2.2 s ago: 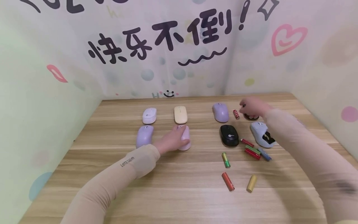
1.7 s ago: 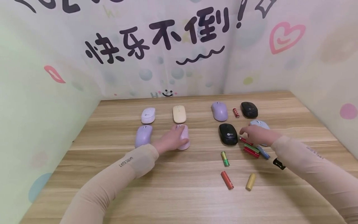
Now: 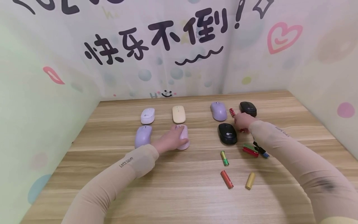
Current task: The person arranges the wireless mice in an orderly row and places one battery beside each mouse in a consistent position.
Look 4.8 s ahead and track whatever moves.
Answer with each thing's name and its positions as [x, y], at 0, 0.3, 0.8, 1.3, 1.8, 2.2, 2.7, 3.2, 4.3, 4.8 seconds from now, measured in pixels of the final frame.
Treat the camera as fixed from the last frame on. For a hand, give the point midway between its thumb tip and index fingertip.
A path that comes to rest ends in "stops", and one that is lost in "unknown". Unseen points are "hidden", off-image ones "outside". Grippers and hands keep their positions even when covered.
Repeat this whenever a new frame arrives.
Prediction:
slim red battery: [244, 131] [243, 132] [237, 130] stops
green battery: [249, 146] [249, 146] [249, 146] [249, 146] [247, 146] [247, 146] [263, 119] [275, 130] hidden [273, 129]
blue battery: [265, 154] [265, 154] [265, 154] [265, 154] [265, 154] [265, 154] [265, 154] [265, 154] [265, 154] [258, 151]
right hand: [235, 127] [237, 128] [239, 118] [246, 139] [245, 145] [245, 146] [260, 122] [269, 127] [260, 138] [255, 152]

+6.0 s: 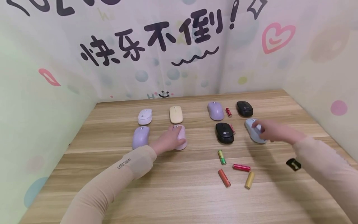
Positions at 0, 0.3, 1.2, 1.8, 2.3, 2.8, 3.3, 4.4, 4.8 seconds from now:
blue battery: [258, 131] [263, 109] [256, 110] stops
left hand: [183, 133] [183, 132] [183, 132] [183, 133] [183, 133] [183, 132] [193, 133] unknown
right hand: [255, 132] [259, 109] [254, 111] [255, 106] [229, 133] [223, 148] [255, 121] stops

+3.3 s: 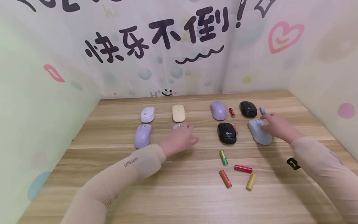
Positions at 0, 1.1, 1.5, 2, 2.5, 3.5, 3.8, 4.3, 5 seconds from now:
orange battery: [225, 179] [225, 179] [225, 179] [225, 179] [225, 179] [225, 179] [225, 179] [222, 187] hidden

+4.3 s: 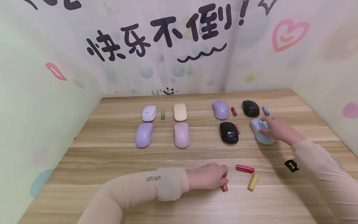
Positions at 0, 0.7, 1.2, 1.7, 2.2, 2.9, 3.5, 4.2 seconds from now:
orange battery: [224, 187] hidden hidden hidden hidden hidden [154, 131] [154, 131]
left hand: [223, 180] [217, 182] [186, 139] [162, 132] [163, 132] [181, 123] [186, 128] [188, 127]
right hand: [259, 125] [259, 125] [259, 125] [259, 125] [260, 125] [259, 123] [240, 152] [237, 166]

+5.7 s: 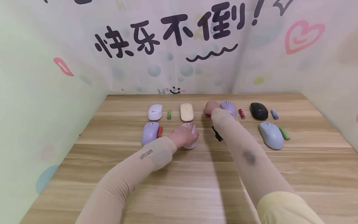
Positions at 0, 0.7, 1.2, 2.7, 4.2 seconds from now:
yellow battery: [262, 186] [262, 186] [262, 186] [243, 163] [235, 156]
right hand: [207, 113] [209, 104] [257, 177] [240, 164] [229, 157]

